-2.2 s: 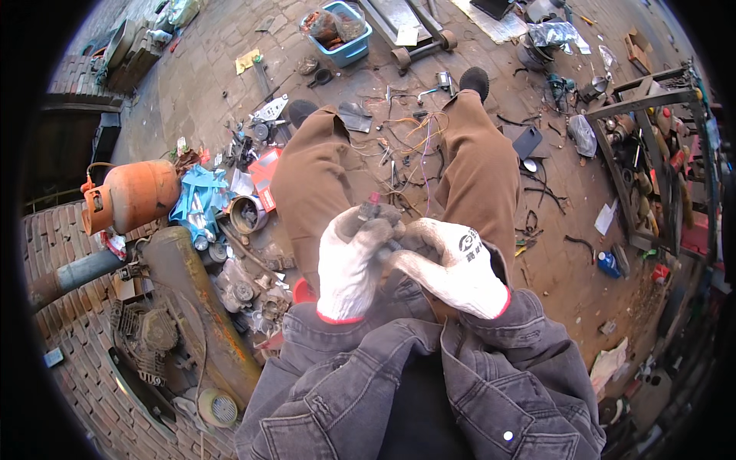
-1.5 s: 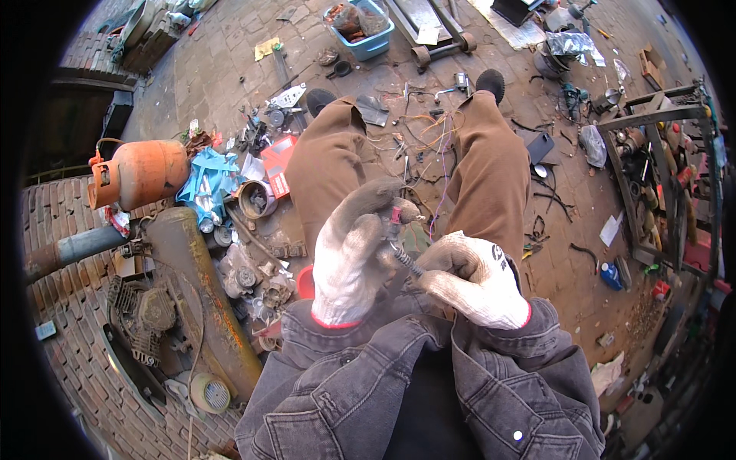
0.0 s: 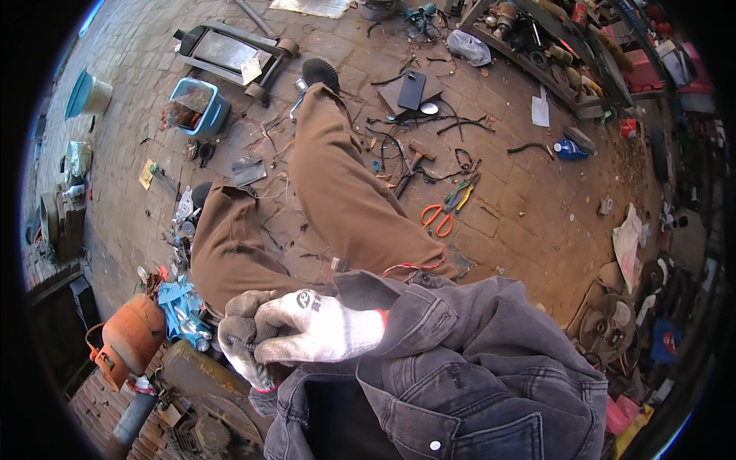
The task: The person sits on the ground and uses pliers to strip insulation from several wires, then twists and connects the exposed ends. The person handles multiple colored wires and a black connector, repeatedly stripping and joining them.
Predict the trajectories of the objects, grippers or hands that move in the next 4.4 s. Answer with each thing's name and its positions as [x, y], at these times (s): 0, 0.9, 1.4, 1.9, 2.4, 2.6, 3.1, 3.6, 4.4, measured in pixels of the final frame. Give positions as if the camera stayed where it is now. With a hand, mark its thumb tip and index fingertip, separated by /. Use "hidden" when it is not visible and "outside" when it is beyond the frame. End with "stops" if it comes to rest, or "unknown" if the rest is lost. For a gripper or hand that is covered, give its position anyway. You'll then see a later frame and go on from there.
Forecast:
black corrugated wire harness with connector: hidden hidden hidden hidden [316, 317] [320, 348] [311, 385] [304, 376] [303, 364]
long flat metal blade: [407, 178] [407, 178] [422, 150] [455, 91] [386, 258] [422, 292] [427, 340] [404, 341] [403, 338]
left hand: [241, 336]/[254, 325] [222, 226]/[238, 225] [238, 210]/[252, 211] [278, 211]/[297, 200] [333, 354]/[332, 303] [340, 374]/[322, 338] [323, 413]/[317, 370] [321, 393]/[306, 373] [317, 375]/[299, 355]
right hand: [265, 358]/[266, 339] [410, 142]/[421, 140] [405, 177]/[416, 172] [435, 78]/[435, 84] [427, 354]/[351, 275] [394, 382]/[363, 312] [377, 407]/[342, 390] [361, 423]/[315, 370] [325, 397]/[308, 390]

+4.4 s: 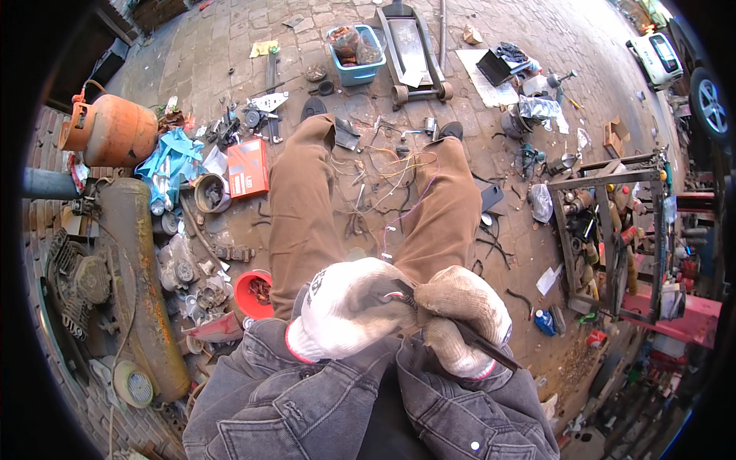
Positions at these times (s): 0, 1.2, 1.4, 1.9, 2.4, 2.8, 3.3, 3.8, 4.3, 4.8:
black corrugated wire harness with connector: [400, 298] [394, 289] [390, 285] [383, 288] [402, 310] [402, 306] [403, 303] [401, 299] stops
long flat metal blade: [463, 330] [440, 354] [437, 354] [448, 355] [473, 352] [470, 346] [471, 343] [469, 332] [468, 332] [461, 345]
left hand: [405, 315]/[405, 289] [398, 312]/[397, 277] [394, 305]/[390, 272] [377, 315]/[386, 278] [385, 329]/[395, 291] [394, 322]/[406, 308] [404, 321]/[411, 299] [405, 321]/[406, 281] [410, 319]/[401, 273] [404, 314]/[404, 286]
right hand: [415, 334]/[421, 317] [400, 339]/[411, 321] [396, 338]/[408, 324] [400, 363]/[414, 342] [423, 353]/[427, 317] [424, 348]/[424, 307] [426, 350]/[424, 302] [422, 326]/[413, 289] [432, 322]/[426, 284] [415, 325]/[418, 307]

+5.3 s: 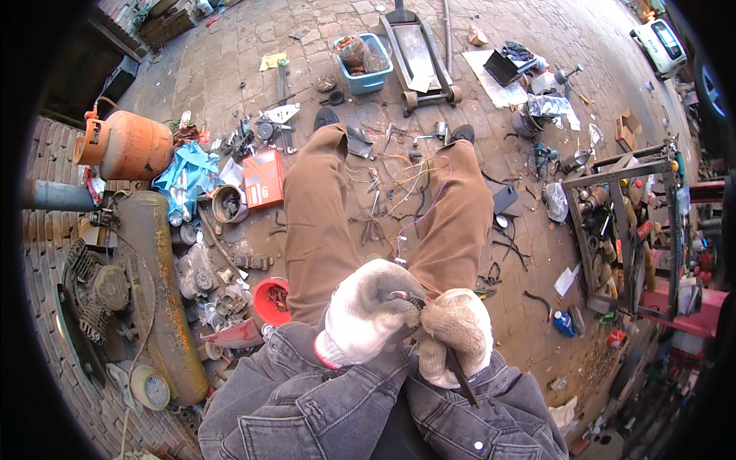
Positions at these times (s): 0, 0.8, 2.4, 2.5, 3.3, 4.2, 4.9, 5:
black corrugated wire harness with connector: [406, 298] [402, 293] [392, 292] [392, 292] [397, 297] [398, 282] stops
long flat metal blade: [449, 353] [437, 356] [440, 356] [441, 355] [468, 327] [463, 301] [459, 338] [455, 337]
left hand: [408, 316]/[409, 286] [401, 312]/[402, 280] [381, 306]/[388, 280] [379, 306]/[389, 281] [384, 316]/[405, 286] [395, 305]/[400, 270] stops
right hand: [420, 333]/[418, 328] [410, 343]/[409, 324] [403, 352]/[403, 331] [407, 349]/[406, 326] [449, 328]/[428, 303] [456, 303]/[427, 275] [428, 341]/[412, 313] [423, 339]/[407, 315]

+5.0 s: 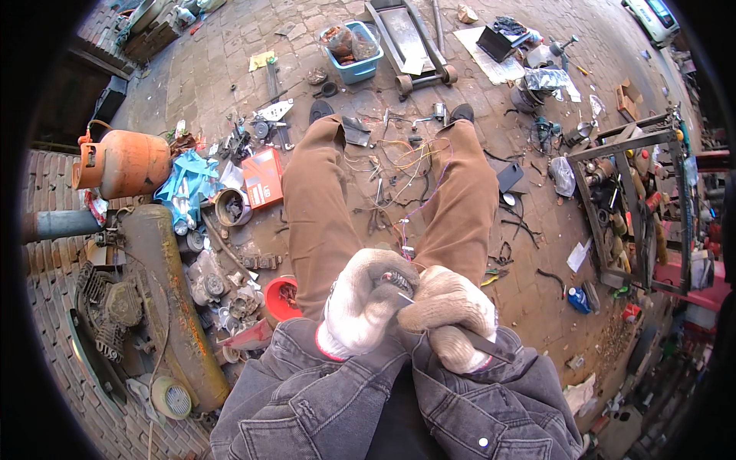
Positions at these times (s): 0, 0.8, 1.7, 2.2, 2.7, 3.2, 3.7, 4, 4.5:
black corrugated wire harness with connector: [398, 279] [397, 284] [403, 278] [405, 273] [400, 276] [397, 282] [416, 295] [408, 285] hidden
long flat metal blade: [462, 331] [461, 311] [471, 315] [472, 321] [471, 293] [470, 296] [480, 294] [464, 284] [459, 281]
left hand: [395, 297]/[400, 269] [398, 298]/[398, 270] [404, 292]/[409, 278] [407, 288]/[407, 264] [380, 292]/[402, 258] [376, 291]/[405, 262] [400, 299]/[393, 224] [413, 304]/[416, 238] [396, 293]/[424, 266]
right hand: [429, 336]/[410, 311] [455, 320]/[421, 299] [447, 295]/[423, 274] [447, 299]/[432, 275] [465, 275]/[424, 264] [478, 275]/[422, 283] [443, 305]/[446, 252] [422, 299]/[426, 268] [415, 296]/[418, 255]

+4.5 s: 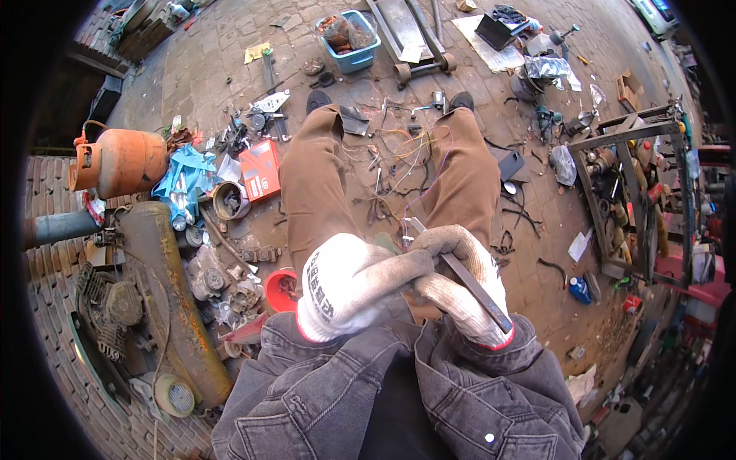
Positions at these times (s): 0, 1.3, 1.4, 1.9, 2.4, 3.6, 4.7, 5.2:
black corrugated wire harness with connector: hidden [422, 218] [423, 212] [384, 225] [364, 227] [374, 255] [382, 265] [380, 266]
long flat metal blade: [462, 273] [470, 264] [472, 259] [452, 259] [451, 281] [489, 299] [494, 321] [497, 302]
left hand: [397, 285]/[426, 258] [376, 228]/[392, 197] [349, 217]/[356, 193] [375, 215]/[394, 208] [343, 207]/[358, 201] [385, 274]/[415, 260] [410, 296]/[424, 255] [408, 295]/[422, 256]
right hand: [417, 288]/[420, 246] [430, 251]/[413, 253] [437, 238]/[420, 241] [421, 245]/[404, 236] [421, 276]/[419, 262] [506, 326]/[464, 256] [446, 328]/[444, 283] [463, 302]/[445, 268]

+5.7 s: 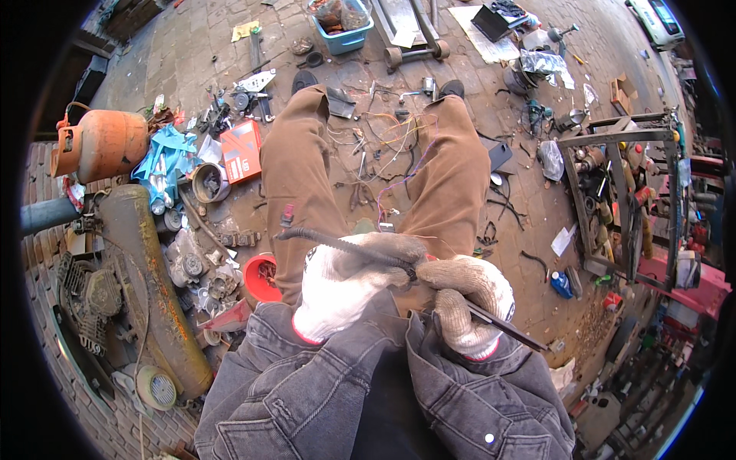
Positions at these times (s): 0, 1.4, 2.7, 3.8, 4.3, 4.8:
black corrugated wire harness with connector: [357, 250] [348, 177] [366, 192] [376, 190] [374, 187] [376, 181]
long flat metal blade: [483, 314] [471, 258] [433, 326] [427, 340] [427, 339] [440, 332]
left hand: [397, 280]/[405, 242] [363, 223]/[392, 198] [367, 214]/[396, 217] [376, 214]/[406, 226] [377, 207]/[405, 221] [374, 193]/[406, 207]
right hand: [437, 295]/[426, 268] [433, 246]/[416, 221] [395, 299]/[410, 270] [400, 307]/[397, 283] [390, 302]/[393, 279] [400, 304]/[400, 280]

